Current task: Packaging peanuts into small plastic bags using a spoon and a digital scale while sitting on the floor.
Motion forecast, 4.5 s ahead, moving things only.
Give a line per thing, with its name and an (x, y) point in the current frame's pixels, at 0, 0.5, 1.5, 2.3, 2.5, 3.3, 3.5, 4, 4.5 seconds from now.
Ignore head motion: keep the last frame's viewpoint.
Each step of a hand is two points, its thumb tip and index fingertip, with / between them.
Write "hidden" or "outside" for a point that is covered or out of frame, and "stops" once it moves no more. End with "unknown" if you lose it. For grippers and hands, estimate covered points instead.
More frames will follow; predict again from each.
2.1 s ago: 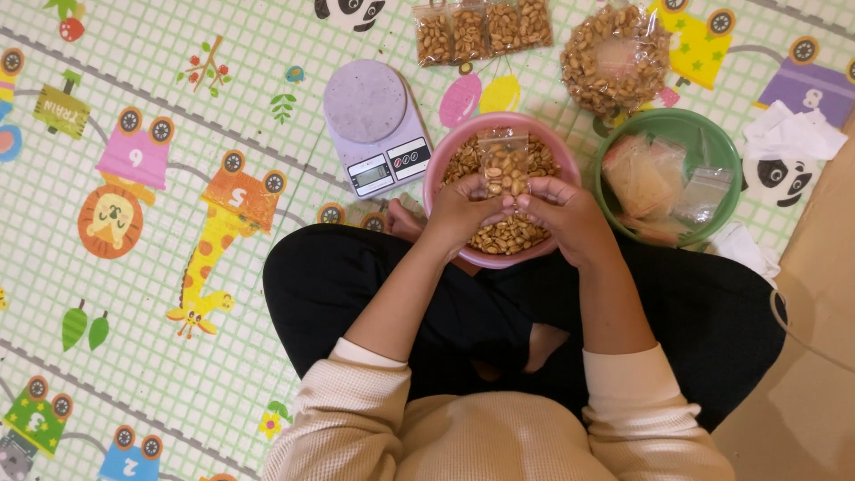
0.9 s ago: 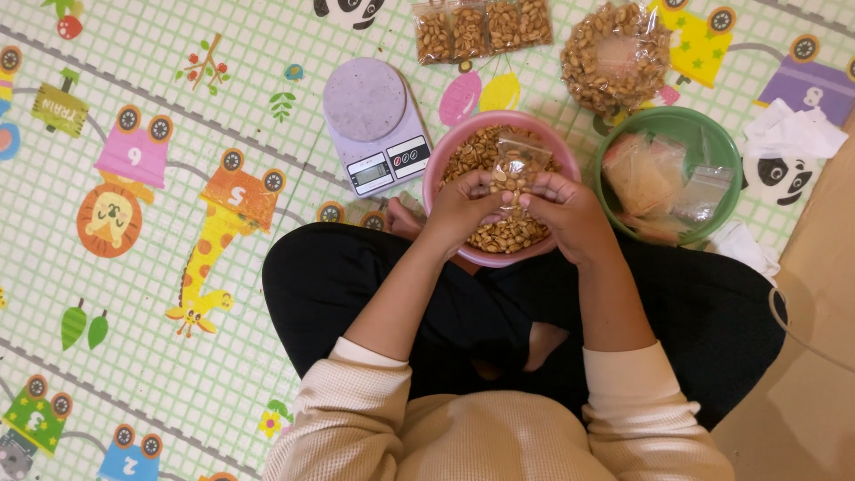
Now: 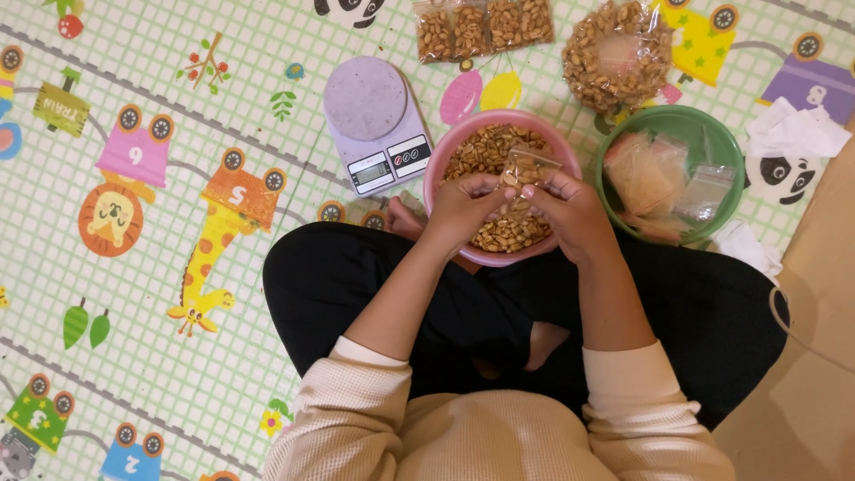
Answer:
left hand: (512, 194)/(507, 186) (510, 191)/(506, 189) (518, 213)/(507, 188) (498, 195)/(500, 188) (493, 195)/(495, 186) (491, 190)/(497, 177) (495, 189)/(501, 176) (504, 189)/(502, 192) (505, 188)/(498, 188)
right hand: (520, 188)/(525, 182) (523, 179)/(528, 188) (550, 161)/(547, 177) (530, 174)/(538, 171) (522, 183)/(532, 170) (514, 209)/(531, 148) (523, 193)/(533, 153) (523, 185)/(525, 168) (522, 182)/(524, 162)

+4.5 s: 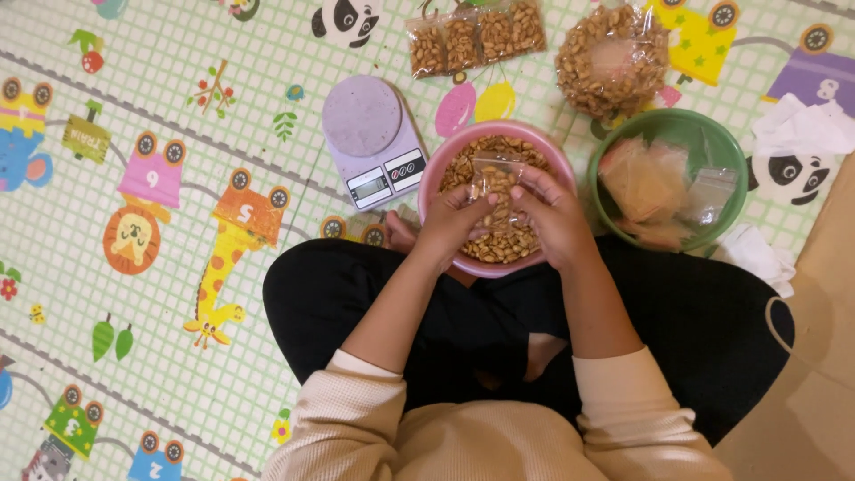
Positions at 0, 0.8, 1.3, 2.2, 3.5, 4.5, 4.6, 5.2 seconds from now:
small zip bag full of peanuts: (497, 191) (444, 34) (448, 33) (458, 31) (456, 48) stops
small zip bag with a few peanuts: hidden hidden hidden hidden hidden (476, 201) (474, 211) (488, 221)
left hand: (496, 197)/(491, 197) (450, 44)/(443, 59) (457, 39)/(450, 59) (483, 48)/(469, 14) (589, 34)/(594, 25) (440, 189)/(451, 197) (434, 198)/(445, 200) (491, 215)/(486, 171)
right hand: (513, 191)/(516, 170) (510, 179)/(503, 164) (505, 180)/(500, 164) (508, 179)/(501, 164) (560, 158)/(561, 146) (512, 186)/(515, 181) (506, 197)/(507, 189) (498, 212)/(493, 206)

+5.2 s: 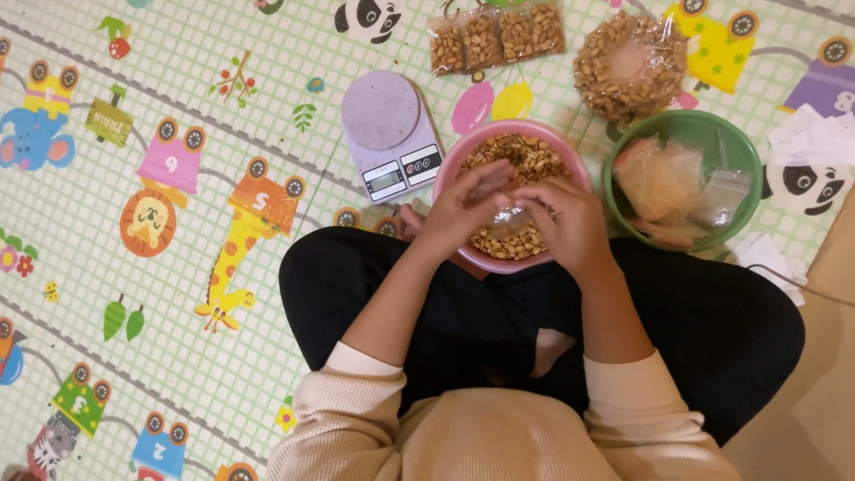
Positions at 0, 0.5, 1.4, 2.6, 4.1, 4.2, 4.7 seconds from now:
small zip bag with a few peanuts: (506, 211) (413, 128) (370, 132) (364, 136) (527, 258) (525, 255) (518, 240)
left hand: (511, 203)/(507, 161) (395, 118)/(396, 116) (343, 109)/(347, 129) (324, 123)/(317, 138) (518, 251)/(517, 241) (518, 246)/(520, 236) (509, 224)/(506, 208)
right hand: (518, 200)/(513, 193) (534, 186)/(531, 171) (525, 198)/(521, 184) (524, 199)/(521, 186) (541, 226)/(534, 210) (535, 239)/(531, 227) (526, 242)/(525, 239)

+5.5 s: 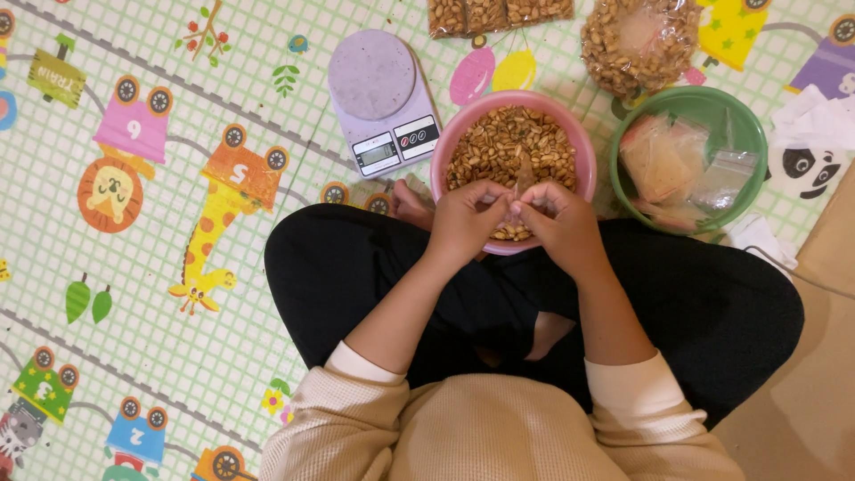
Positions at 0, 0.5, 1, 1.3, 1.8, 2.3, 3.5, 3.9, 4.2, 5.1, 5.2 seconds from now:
small zip bag with a few peanuts: (520, 190) (517, 208) (521, 205) (524, 204) (523, 207) (537, 213) (449, 157) (447, 155) (455, 157) stops
metal spoon: hidden hidden hidden hidden hidden hidden (519, 193) (518, 191) (546, 182) (524, 198) (524, 198)
left hand: (508, 202)/(512, 197) (510, 202)/(516, 212) (506, 204)/(496, 209) (511, 209)/(507, 204) (531, 224)/(523, 198) (535, 211)/(537, 181) (459, 172)/(441, 136) (455, 171)/(439, 134) (464, 174)/(447, 137) (469, 172)/(453, 134) (469, 172)/(453, 134)
right hand: (514, 213)/(516, 209) (521, 205)/(519, 201) (533, 202)/(539, 196) (542, 193)/(539, 191) (539, 200)/(533, 192) (541, 215)/(553, 196) (551, 200)/(558, 188) (546, 201)/(557, 197) (559, 172)/(563, 168) (541, 176)/(540, 187) (540, 175)/(539, 186)

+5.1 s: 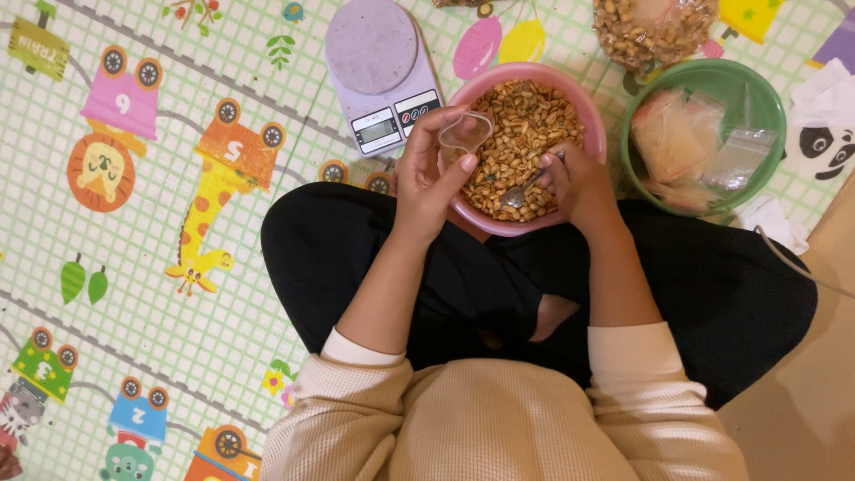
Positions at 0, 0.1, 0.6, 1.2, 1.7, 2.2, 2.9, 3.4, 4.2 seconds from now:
small zip bag with a few peanuts: (464, 138) (464, 138) (463, 137) (451, 132) (445, 131) (490, 132) (503, 149) (481, 131) (482, 135)
metal spoon: (530, 182) (530, 182) (534, 185) (529, 168) (506, 152) (595, 121) (552, 139) (527, 157) (524, 163)
left hand: (475, 155)/(458, 113) (475, 155)/(458, 113) (472, 155)/(457, 112) (464, 150)/(449, 105) (448, 134)/(436, 97) (496, 143)/(499, 111) (506, 154)/(513, 118) (493, 142)/(487, 110) (493, 145)/(488, 111)
right hand: (548, 158)/(546, 170) (547, 157)/(546, 169) (549, 161)/(547, 170) (564, 140)/(551, 150) (540, 134)/(526, 140) (661, 117)/(638, 121) (614, 143)/(588, 142) (563, 137)/(551, 148) (550, 137)/(540, 151)

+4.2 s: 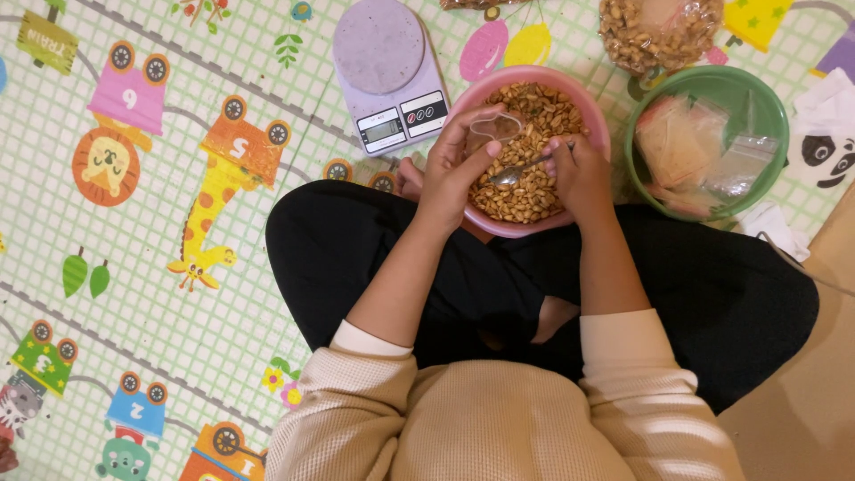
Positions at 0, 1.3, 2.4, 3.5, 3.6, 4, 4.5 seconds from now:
metal spoon: (529, 166) (531, 169) (535, 165) (537, 175) (536, 177) (535, 179) (577, 139)
right hand: (556, 141)/(546, 154) (541, 142)/(544, 162) (563, 131)/(551, 153) (563, 139)/(554, 161) (565, 140)/(555, 163) (565, 141)/(553, 161) (649, 116)/(616, 131)

